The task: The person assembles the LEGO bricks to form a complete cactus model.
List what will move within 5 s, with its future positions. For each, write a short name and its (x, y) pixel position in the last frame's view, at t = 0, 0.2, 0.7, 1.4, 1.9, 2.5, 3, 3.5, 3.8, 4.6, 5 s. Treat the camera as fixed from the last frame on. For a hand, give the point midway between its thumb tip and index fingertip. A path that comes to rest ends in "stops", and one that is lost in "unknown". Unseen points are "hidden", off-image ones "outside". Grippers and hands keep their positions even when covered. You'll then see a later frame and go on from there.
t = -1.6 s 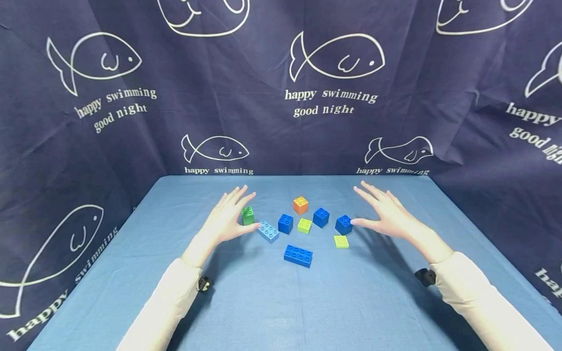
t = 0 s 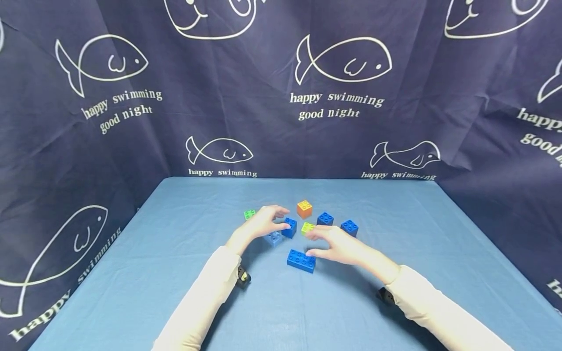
dark blue square LEGO brick: (290, 227) (290, 227) (290, 228) (290, 228) (290, 227) (289, 226) (291, 224) (292, 227) (294, 229) (300, 244) (301, 250)
long dark blue LEGO brick: (301, 260) (301, 260) (301, 260) (303, 257) (303, 256) (305, 255) (314, 245) (325, 236) (329, 234) (332, 230) (326, 235)
left hand: (295, 220) (296, 222) (296, 225) (294, 226) (294, 225) (294, 223) (295, 223) (296, 227) (297, 229) (303, 244) (304, 250)
right hand: (311, 246) (310, 251) (309, 259) (309, 257) (309, 261) (312, 257) (320, 245) (332, 238) (337, 235) (341, 231) (334, 236)

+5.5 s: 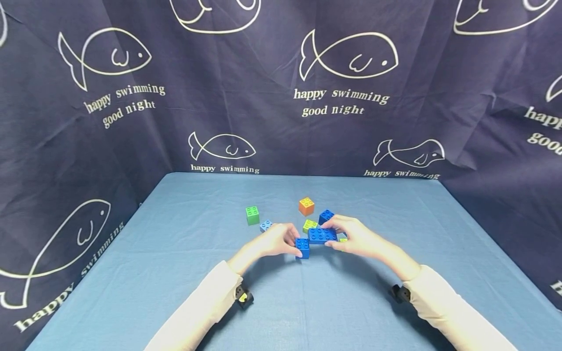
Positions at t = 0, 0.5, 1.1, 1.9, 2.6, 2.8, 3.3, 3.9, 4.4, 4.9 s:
long dark blue LEGO brick: (322, 235) (317, 237) (312, 239) stops
right hand: (329, 238) (324, 239) (318, 240) stops

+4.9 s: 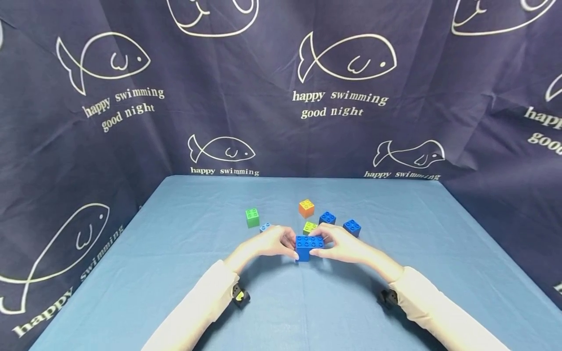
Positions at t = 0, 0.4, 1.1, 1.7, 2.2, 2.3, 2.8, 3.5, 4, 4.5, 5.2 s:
left hand: (302, 252) (299, 248) (304, 237) (310, 228) (312, 225) (312, 225) (313, 226) (312, 230) (313, 230) (311, 229) (309, 233)

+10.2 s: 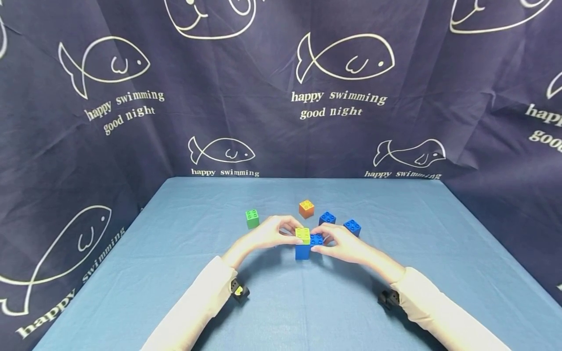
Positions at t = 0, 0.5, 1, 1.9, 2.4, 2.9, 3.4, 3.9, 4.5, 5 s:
left hand: (308, 237) (307, 237) (307, 237) (306, 239) (305, 239) (303, 239) (304, 239) (304, 239) (289, 229) (283, 229)

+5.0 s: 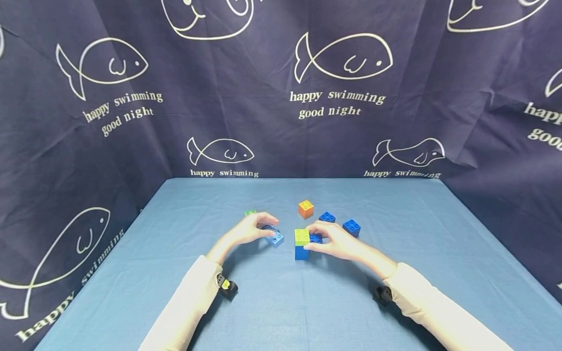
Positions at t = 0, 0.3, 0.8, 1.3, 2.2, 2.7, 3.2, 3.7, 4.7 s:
long light blue LEGO brick: (275, 237) (275, 237) (275, 239) (275, 240) (275, 240) (274, 236) (274, 231) (274, 227) (279, 222)
left hand: (282, 229) (281, 230) (279, 234) (277, 238) (278, 240) (277, 237) (277, 232) (279, 228) (282, 223)

